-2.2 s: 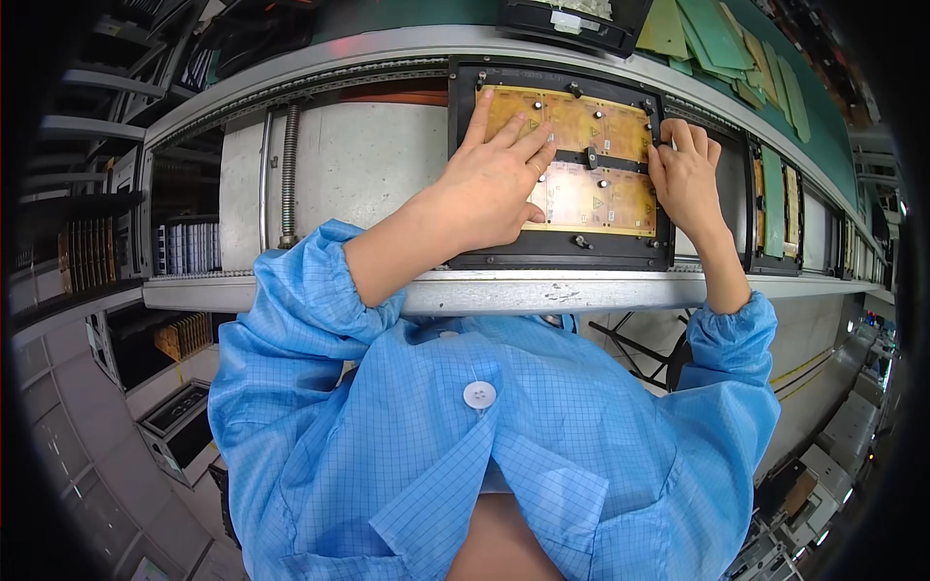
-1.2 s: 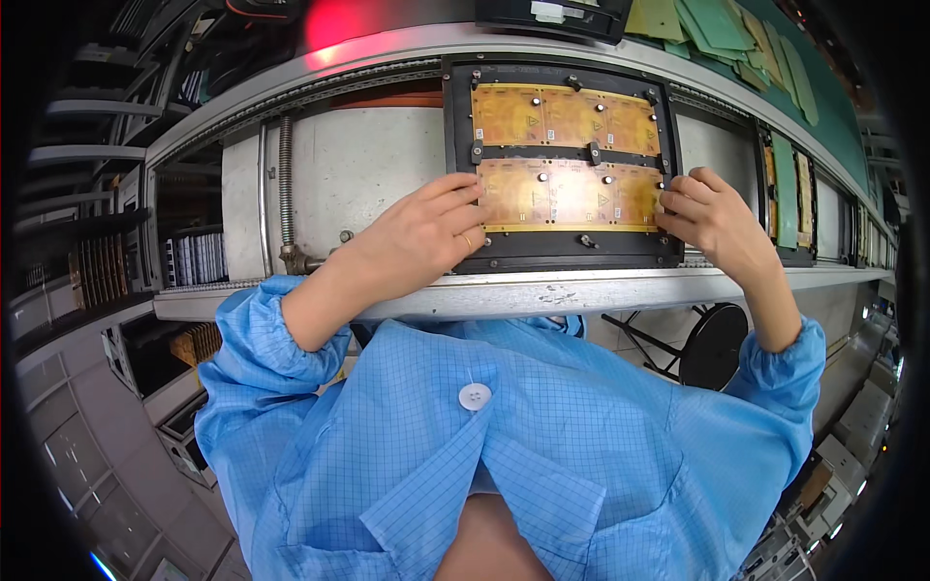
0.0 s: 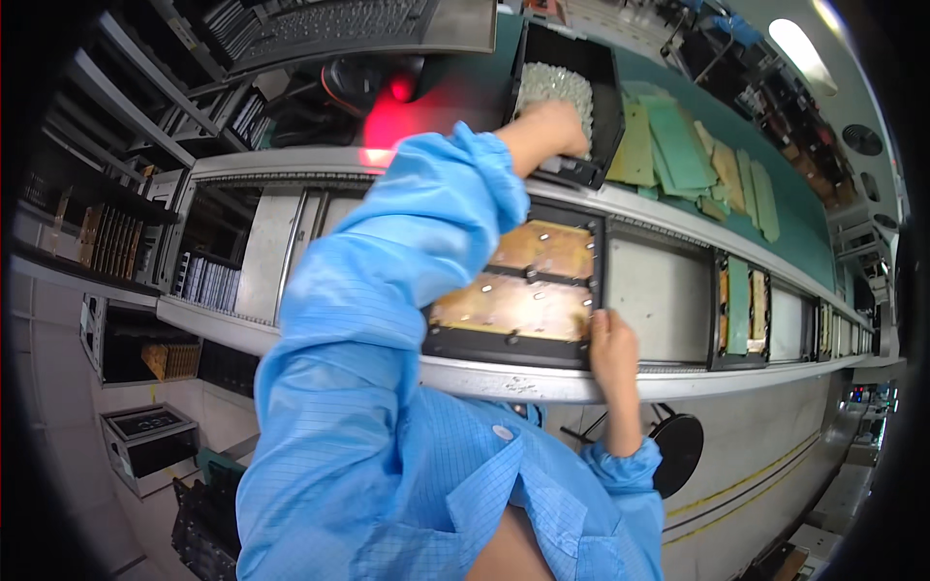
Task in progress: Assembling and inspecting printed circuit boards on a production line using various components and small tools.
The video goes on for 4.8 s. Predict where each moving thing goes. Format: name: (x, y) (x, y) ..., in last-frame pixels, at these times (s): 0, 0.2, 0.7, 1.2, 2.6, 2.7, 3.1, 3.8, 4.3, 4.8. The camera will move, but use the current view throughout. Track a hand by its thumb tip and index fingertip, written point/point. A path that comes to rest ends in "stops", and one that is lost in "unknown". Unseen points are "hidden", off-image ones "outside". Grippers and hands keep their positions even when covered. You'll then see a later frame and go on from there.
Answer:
black carrier tray loaded with circuit boards: (516, 279) (504, 278) (486, 275) (458, 269) stops
handful of small white connectors: hidden (557, 119) (566, 130) (451, 280) (473, 282) stops
left hand: (566, 142)/(557, 125) (567, 136)/(559, 122) (564, 138)/(565, 133) (444, 260)/(458, 255) (451, 276)/(460, 260) (458, 285)/(466, 271) (433, 222)/(443, 218) (399, 200)/(408, 194) stops
right hand: (595, 311)/(599, 326) (563, 313)/(567, 311) (585, 304)/(570, 310) (578, 192)/(590, 198) (530, 259)/(519, 255) (541, 248)/(534, 244) (600, 229)/(591, 220) (558, 225)/(550, 212) (537, 218)/(532, 211) (532, 276)/(530, 261)

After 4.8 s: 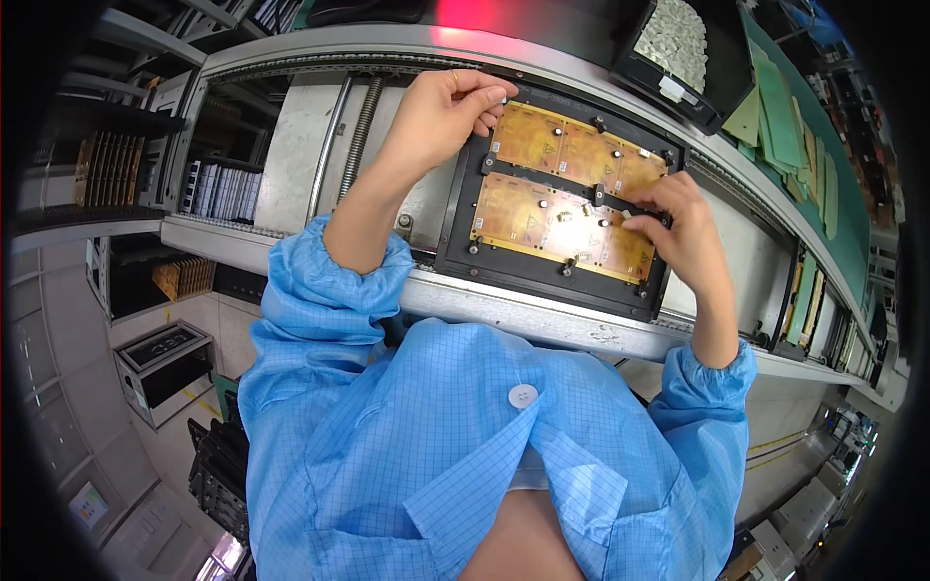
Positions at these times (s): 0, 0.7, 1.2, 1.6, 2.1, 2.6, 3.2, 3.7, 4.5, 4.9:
handful of small white connectors: (584, 214) (584, 214) (584, 214) (591, 215) (578, 198) (592, 205) (632, 199) (617, 197) (601, 201) (613, 206)
left hand: (501, 93)/(514, 89) (530, 108)/(531, 104) (531, 108)/(530, 99) (569, 208)/(575, 185) (568, 190)/(572, 179) (537, 172)/(547, 162) (522, 183)/(534, 174) (525, 184)/(538, 176) (539, 188)/(551, 175) (541, 183)/(557, 173)
right hand: (641, 215)/(643, 198) (679, 192)/(674, 177) (674, 196)/(667, 181) (657, 225)/(652, 209) (647, 224)/(645, 215) (610, 225)/(609, 206) (640, 205)/(636, 188) (626, 204)/(626, 190) (614, 206)/(614, 195) unknown

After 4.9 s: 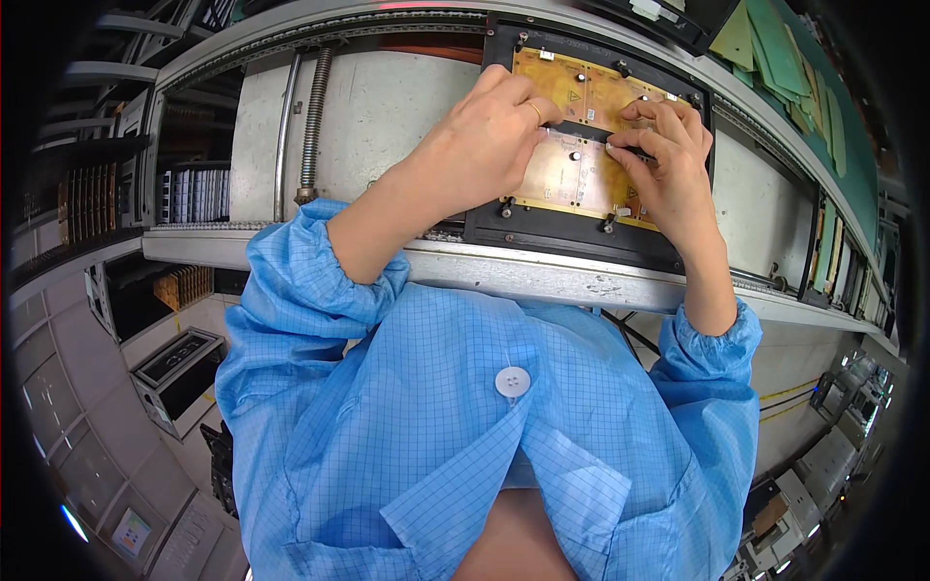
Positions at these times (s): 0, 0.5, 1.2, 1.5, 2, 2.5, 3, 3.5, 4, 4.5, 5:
handful of small white connectors: (622, 152) (641, 159) (641, 159) (641, 159) (641, 159) (641, 159) (641, 159) hidden hidden hidden hidden
wide green cover plate: (780, 51) (780, 51) (780, 51) (780, 51) (780, 51) (780, 51) (781, 39) (617, 140) (617, 139) (610, 143) (610, 143)
narrow tan cover strip: hidden hidden hidden hidden hidden (816, 80) (816, 80) (816, 80) (816, 80) (802, 63) (816, 69)
left hand: (535, 131)/(552, 118) (483, 88)/(485, 58) (484, 137)/(501, 84) (485, 127)/(502, 86) (475, 128)/(494, 91) (470, 121)/(490, 93) (470, 129)/(494, 111) (481, 152)/(507, 132) (489, 149)/(512, 134) (467, 130)/(488, 116) (458, 120)/(475, 112)

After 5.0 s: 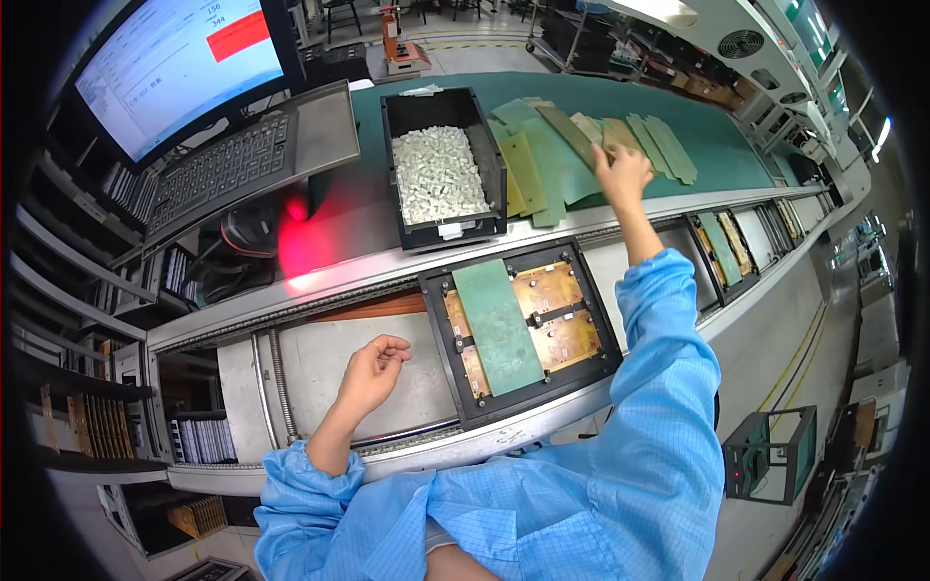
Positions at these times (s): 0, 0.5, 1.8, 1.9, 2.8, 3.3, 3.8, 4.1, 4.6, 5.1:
black carrier tray loaded with circuit boards: (523, 325) (523, 325) (610, 294) (589, 275) hidden hidden hidden hidden hidden hidden
narrow tan cover strip: (618, 141) (597, 155) (603, 341) (603, 341) hidden hidden hidden hidden hidden hidden
metal circuit board magazine rack: (87, 389) (87, 389) (87, 389) (87, 389) (87, 389) (61, 359) (64, 364) (70, 376) (75, 412) (75, 421)
left hand: (396, 358)/(405, 348) (394, 359)/(403, 351) (555, 336)/(566, 311) (559, 319)/(570, 302) (174, 556)/outside (77, 434)/(63, 459) (89, 454)/(80, 469) (89, 473)/(75, 476) (104, 511)/(93, 505) unknown
right hand: (586, 148)/(605, 151) (622, 194)/(631, 189) (564, 369)/(560, 355) (556, 355)/(552, 341) (470, 354)/(457, 344) (324, 329)/(307, 327) (112, 313)/(99, 269) (77, 324)/(83, 317) (96, 465)/(88, 449) unknown

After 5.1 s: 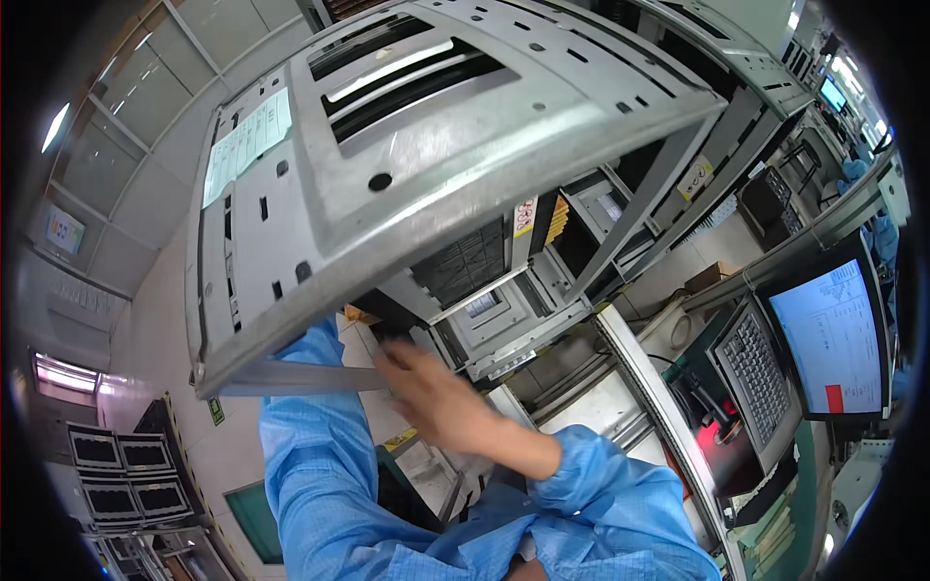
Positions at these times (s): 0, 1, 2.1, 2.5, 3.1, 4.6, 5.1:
metal circuit board magazine rack: (436, 218) (419, 243) (463, 236) (449, 229) (504, 233) stops
empty black carrier tray: hidden hidden hidden hidden (336, 545) (599, 552) (639, 520)
yellow circuit board panel with X marks: hidden (577, 230) (580, 257) (573, 257) (561, 270) stops
left hand: (293, 283)/(289, 264) (257, 309)/(289, 303) (307, 164)/(330, 161) (321, 165)/(330, 162) (300, 539)/(284, 541) (534, 580)/(549, 552) (621, 496)/(616, 498)
right hand: (413, 393)/(409, 348) (505, 382)/(520, 363) (389, 383)/(399, 349) (399, 388)/(404, 330) (580, 453)/(576, 447) (634, 578)/(644, 554) (658, 552)/(669, 536)

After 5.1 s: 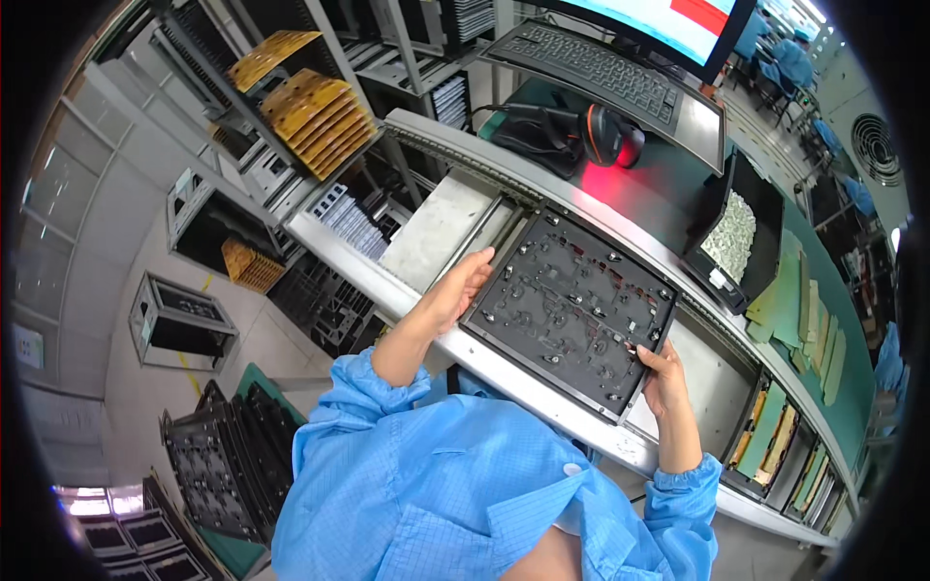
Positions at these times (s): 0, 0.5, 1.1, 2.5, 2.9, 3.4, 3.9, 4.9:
empty black carrier tray: (573, 311) (593, 311) stops
yellow circuit board panel with X marks: (273, 57) (273, 57) (281, 50) (564, 252) (635, 292) (770, 227) (753, 182) (749, 175)
yellow circuit board panel: (304, 103) (304, 103) (304, 103) (304, 103) (304, 103) (304, 103) (304, 103) (329, 126)
left hand: (483, 248)/(500, 274) (374, 231)/(376, 218) (264, 89)/(281, 88) (480, 315)/(507, 289) (307, 497)/(528, 422) (196, 508)/outside (292, 193)/(340, 171) (335, 165)/(347, 168)
right hand: (638, 348)/(642, 324) (719, 362)/(716, 343) (689, 380)/(697, 368) (636, 356)/(628, 308) (670, 329)/(668, 306) (780, 248)/(784, 236) (756, 193)/(754, 189) (722, 304)/(716, 293)

